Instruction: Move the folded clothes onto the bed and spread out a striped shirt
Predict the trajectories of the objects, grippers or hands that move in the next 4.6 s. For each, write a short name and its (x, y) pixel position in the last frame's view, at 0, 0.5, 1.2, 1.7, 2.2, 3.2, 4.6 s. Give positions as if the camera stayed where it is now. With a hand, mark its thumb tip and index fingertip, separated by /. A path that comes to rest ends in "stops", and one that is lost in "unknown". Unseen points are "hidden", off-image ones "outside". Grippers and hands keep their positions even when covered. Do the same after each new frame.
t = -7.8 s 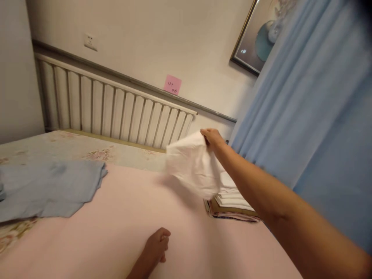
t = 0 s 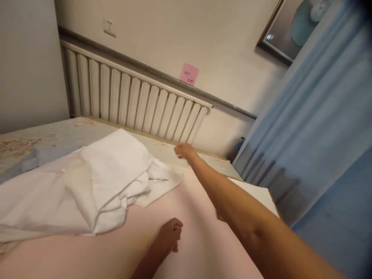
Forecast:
white garment: (259, 198) (259, 198) (259, 198) (252, 205) (225, 179) (102, 178) (102, 178)
olive brown garment: (223, 204) (223, 204) (223, 204) (223, 204) (223, 204) (247, 233) (136, 161)
left hand: (180, 230)/(183, 227) (184, 239)/(187, 238) (178, 233)/(183, 232) (179, 231)/(183, 230) (180, 233)/(183, 231) (179, 229)/(182, 228) (181, 231)/(184, 231)

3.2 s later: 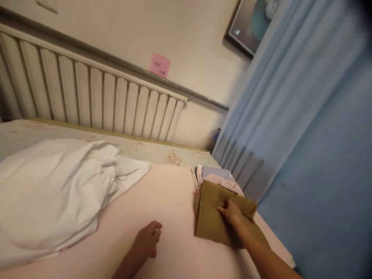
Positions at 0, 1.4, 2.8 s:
olive brown garment: (224, 217) (101, 167) (101, 167)
pink floral garment: hidden (214, 229) (106, 140)
right hand: (221, 208)/(224, 206) (210, 199)/(215, 202) unknown

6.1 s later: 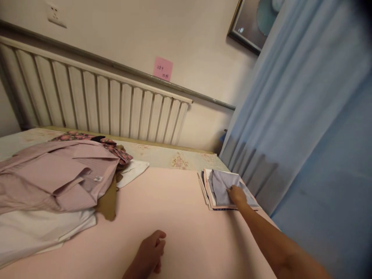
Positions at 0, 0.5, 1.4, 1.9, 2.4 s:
blue striped shirt: (228, 188) (216, 182) (52, 195) stops
white garment: hidden hidden (227, 187) (222, 182) (217, 177)
right hand: (227, 188)/(229, 189) (222, 168)/(221, 169) (193, 168)/(193, 168) unknown

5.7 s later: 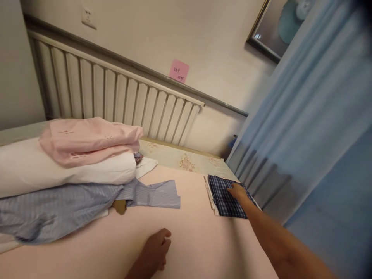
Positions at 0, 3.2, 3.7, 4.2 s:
navy plaid garment: (228, 197) (87, 154) stops
white striped shirt: (210, 198) (221, 179) (125, 195) (125, 195)
right hand: (225, 187)/(228, 187) (232, 134)/(231, 137) (163, 140)/(163, 138) (225, 251)/(219, 237)

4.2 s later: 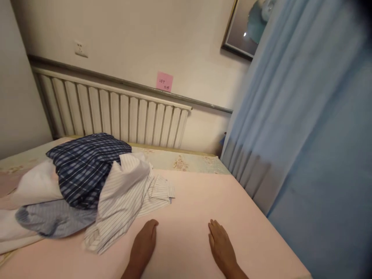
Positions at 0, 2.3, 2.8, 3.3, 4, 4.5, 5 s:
left hand: (154, 227)/(158, 225) (184, 220)/(183, 234) stops
right hand: (210, 235)/(206, 224) (212, 216)/(207, 232) unknown

